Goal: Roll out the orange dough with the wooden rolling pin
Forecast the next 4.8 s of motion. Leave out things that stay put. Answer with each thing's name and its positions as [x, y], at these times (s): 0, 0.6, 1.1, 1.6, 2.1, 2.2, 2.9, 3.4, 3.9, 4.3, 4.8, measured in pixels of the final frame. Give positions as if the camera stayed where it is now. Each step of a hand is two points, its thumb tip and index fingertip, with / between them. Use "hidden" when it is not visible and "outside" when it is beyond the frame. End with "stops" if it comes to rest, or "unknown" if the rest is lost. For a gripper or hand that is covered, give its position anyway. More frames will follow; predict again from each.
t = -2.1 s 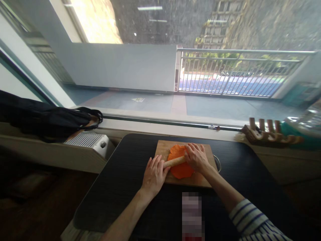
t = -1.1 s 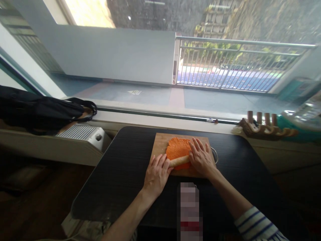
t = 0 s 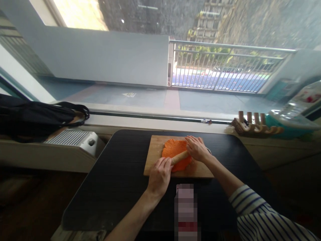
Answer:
wooden rolling pin: [180, 157] [181, 158] [183, 160] [186, 165] [183, 152] [182, 152] [182, 152] [183, 156] [187, 160] [183, 159] [173, 158]
left hand: [170, 165]/[173, 159] [176, 166]/[175, 156] [176, 167]/[176, 158] [176, 173]/[179, 164] [173, 159]/[178, 154] [173, 159]/[178, 154] [176, 157]/[177, 150] [177, 162]/[180, 155] [178, 170]/[182, 162] [171, 166]/[176, 161] [164, 165]/[167, 160]
right hand: [187, 144]/[184, 138] [189, 146]/[186, 138] [193, 150]/[192, 141] [197, 159]/[196, 149] [194, 144]/[191, 138] [192, 143]/[190, 137] [188, 143]/[186, 136] [192, 147]/[191, 138] [197, 157]/[195, 147] [196, 155]/[192, 152] [179, 143]/[178, 140]

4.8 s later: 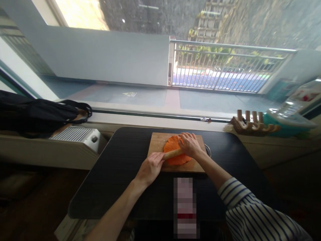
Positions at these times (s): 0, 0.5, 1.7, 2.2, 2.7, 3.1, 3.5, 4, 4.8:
wooden rolling pin: [173, 154] [175, 156] [177, 165] [179, 164] [184, 153] [184, 153] [184, 152] [184, 148] [184, 145]
left hand: [164, 160]/[167, 155] [168, 152]/[164, 144] [173, 168]/[169, 157] [166, 166]/[169, 159] [175, 154]/[176, 148] [177, 152]/[176, 145] [178, 150]/[176, 143] [179, 143]/[176, 137] [178, 134]/[174, 130]
right hand: [179, 139]/[178, 136] [181, 146]/[179, 137] [187, 162]/[185, 151] [188, 168]/[186, 160] [194, 158]/[192, 151] [193, 157]/[193, 148] [193, 154]/[193, 146] [194, 145]/[195, 140] [195, 139]/[194, 134]

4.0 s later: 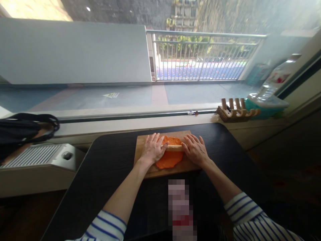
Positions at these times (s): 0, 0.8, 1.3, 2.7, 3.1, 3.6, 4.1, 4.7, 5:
wooden rolling pin: [174, 148] [174, 144] [174, 142] [173, 147] [173, 152] [170, 155] [171, 157] [163, 156] [164, 156]
left hand: [167, 143]/[164, 137] [165, 134]/[161, 130] [165, 129]/[161, 127] [165, 141]/[159, 134] [164, 150]/[157, 141] [163, 156]/[156, 146] [158, 161]/[160, 153] [149, 163]/[153, 155] [154, 161]/[151, 153]
right hand: [183, 143]/[183, 137] [184, 136]/[183, 130] [184, 132]/[182, 127] [183, 142]/[182, 136] [184, 151]/[181, 144] [184, 157]/[180, 148] [186, 159]/[182, 150] [179, 155]/[174, 150] [177, 150]/[173, 144]

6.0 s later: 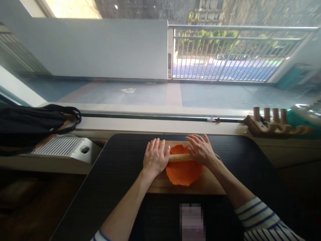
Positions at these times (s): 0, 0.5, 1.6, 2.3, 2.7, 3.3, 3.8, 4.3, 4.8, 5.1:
wooden rolling pin: [180, 158] [180, 155] [179, 158] [177, 171] [181, 179] [182, 172] [184, 165] [185, 162] [185, 169] [184, 171]
left hand: [168, 148]/[164, 140] [168, 143]/[163, 137] [169, 148]/[164, 141] [169, 175]/[165, 160] [169, 183]/[169, 171] [179, 175]/[170, 156] [178, 161]/[171, 147] [178, 154]/[170, 142] [179, 168]/[170, 150] [179, 172]/[170, 152]
right hand: [189, 145]/[186, 138] [189, 141]/[186, 136] [187, 147]/[186, 138] [190, 173]/[187, 160] [195, 182]/[192, 174] [195, 168]/[193, 157] [195, 157]/[192, 148] unknown

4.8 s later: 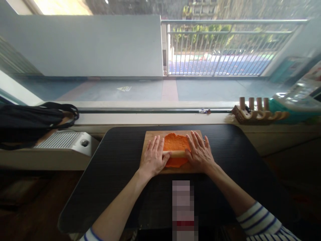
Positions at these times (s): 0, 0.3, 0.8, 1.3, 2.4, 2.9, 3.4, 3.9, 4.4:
wooden rolling pin: [176, 154] [175, 155] [176, 151] [176, 147] [176, 154] [174, 161] [177, 160] [176, 158] [177, 154]
left hand: [170, 152]/[163, 139] [171, 156]/[163, 140] [171, 145]/[164, 133] [170, 138]/[163, 129] [170, 151]/[162, 139] [166, 165]/[163, 151] [167, 165]/[166, 156] [168, 161]/[166, 149] [169, 151]/[165, 140]
right hand: [187, 149]/[187, 136] [187, 152]/[187, 139] [187, 143]/[186, 132] [187, 137]/[186, 127] [187, 150]/[186, 140] [189, 164]/[186, 156] [191, 163]/[187, 156] [189, 159]/[187, 150] [188, 150]/[187, 141]

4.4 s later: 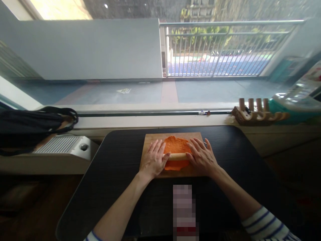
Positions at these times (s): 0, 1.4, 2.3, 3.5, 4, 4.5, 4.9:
wooden rolling pin: [177, 157] [177, 150] [178, 161] [180, 158] [179, 153] [175, 150] [175, 150]
left hand: [169, 154]/[165, 143] [169, 142]/[165, 135] [170, 165]/[163, 150] [177, 163]/[171, 151] [174, 155]/[167, 143] [167, 145]/[165, 137] [167, 143]/[165, 137]
right hand: [188, 153]/[187, 144] [188, 140]/[186, 134] [189, 164]/[190, 152] [190, 147]/[188, 139] [186, 139]/[186, 133] [183, 133]/[183, 128] [183, 132]/[183, 128]

